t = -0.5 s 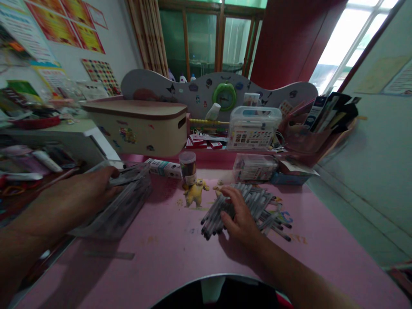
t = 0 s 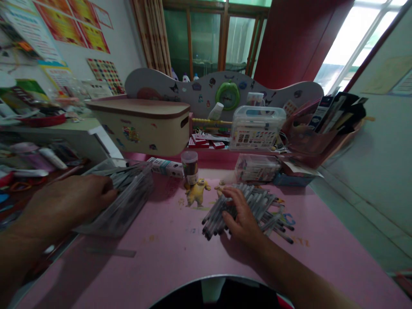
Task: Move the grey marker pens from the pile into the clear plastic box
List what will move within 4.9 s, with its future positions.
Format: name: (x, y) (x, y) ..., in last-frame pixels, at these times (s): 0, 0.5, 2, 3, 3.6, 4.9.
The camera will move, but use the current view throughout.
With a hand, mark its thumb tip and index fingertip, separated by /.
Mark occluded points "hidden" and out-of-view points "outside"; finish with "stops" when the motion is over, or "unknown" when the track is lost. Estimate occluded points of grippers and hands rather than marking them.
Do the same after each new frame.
grey marker pen: hidden hidden (214, 191) (215, 213) (201, 191) (205, 193)

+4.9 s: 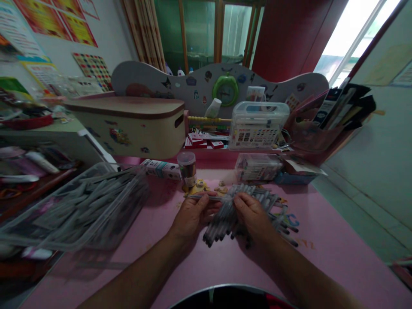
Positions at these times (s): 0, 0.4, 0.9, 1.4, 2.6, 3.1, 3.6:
grey marker pen: (205, 197) (207, 198) (208, 197) (206, 198) (204, 195) (189, 190) (205, 218)
left hand: (212, 193)/(214, 195) (210, 194)/(212, 196) (208, 194)/(210, 195) (209, 195)/(211, 196) (202, 190)/(205, 193) (181, 183)/(187, 187) (206, 193)/(208, 201)
right hand: (232, 198)/(235, 207) (231, 199)/(235, 211) (230, 203)/(230, 203) (233, 198)/(233, 211) (232, 206)/(235, 204) (235, 206)/(242, 212) (224, 225)/(223, 222)

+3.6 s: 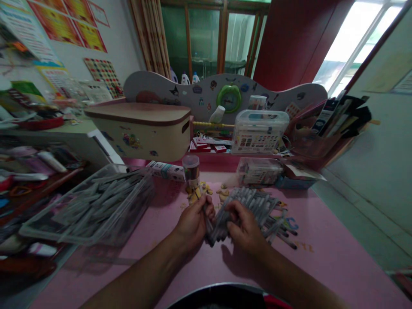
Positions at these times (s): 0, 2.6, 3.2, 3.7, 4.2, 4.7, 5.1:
grey marker pen: hidden hidden hidden (223, 203) (216, 197) (215, 207) (211, 226)
left hand: (209, 195)/(211, 203) (152, 181)/(151, 178) (212, 232)/(215, 220) (225, 203)/(227, 202) (225, 199)/(228, 206) (222, 197)/(221, 194) (228, 216)/(225, 211)
right hand: (226, 226)/(224, 223) (238, 208)/(230, 195) (237, 209)/(229, 196) (230, 207)/(221, 202) (226, 211)/(213, 203) (231, 202)/(228, 204) (234, 198)/(238, 217)

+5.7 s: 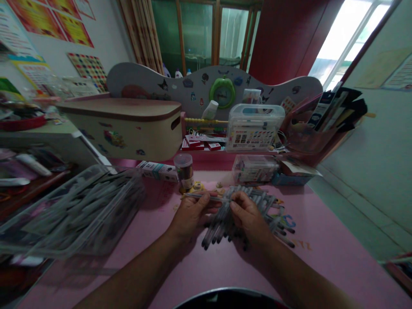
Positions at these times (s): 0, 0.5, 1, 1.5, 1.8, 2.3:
grey marker pen: (206, 197) (206, 198) (206, 198) (205, 197) (198, 193) (179, 188)
left hand: (213, 193)/(215, 196) (211, 193)/(214, 196) (213, 193)/(214, 197) (211, 192)/(212, 196) (201, 186)/(206, 193) (172, 180)/(179, 182)
right hand: (230, 199)/(232, 205) (229, 200)/(230, 205) (228, 199)/(231, 211) (226, 200)/(231, 209) (233, 211)/(233, 204) (225, 204)/(233, 210)

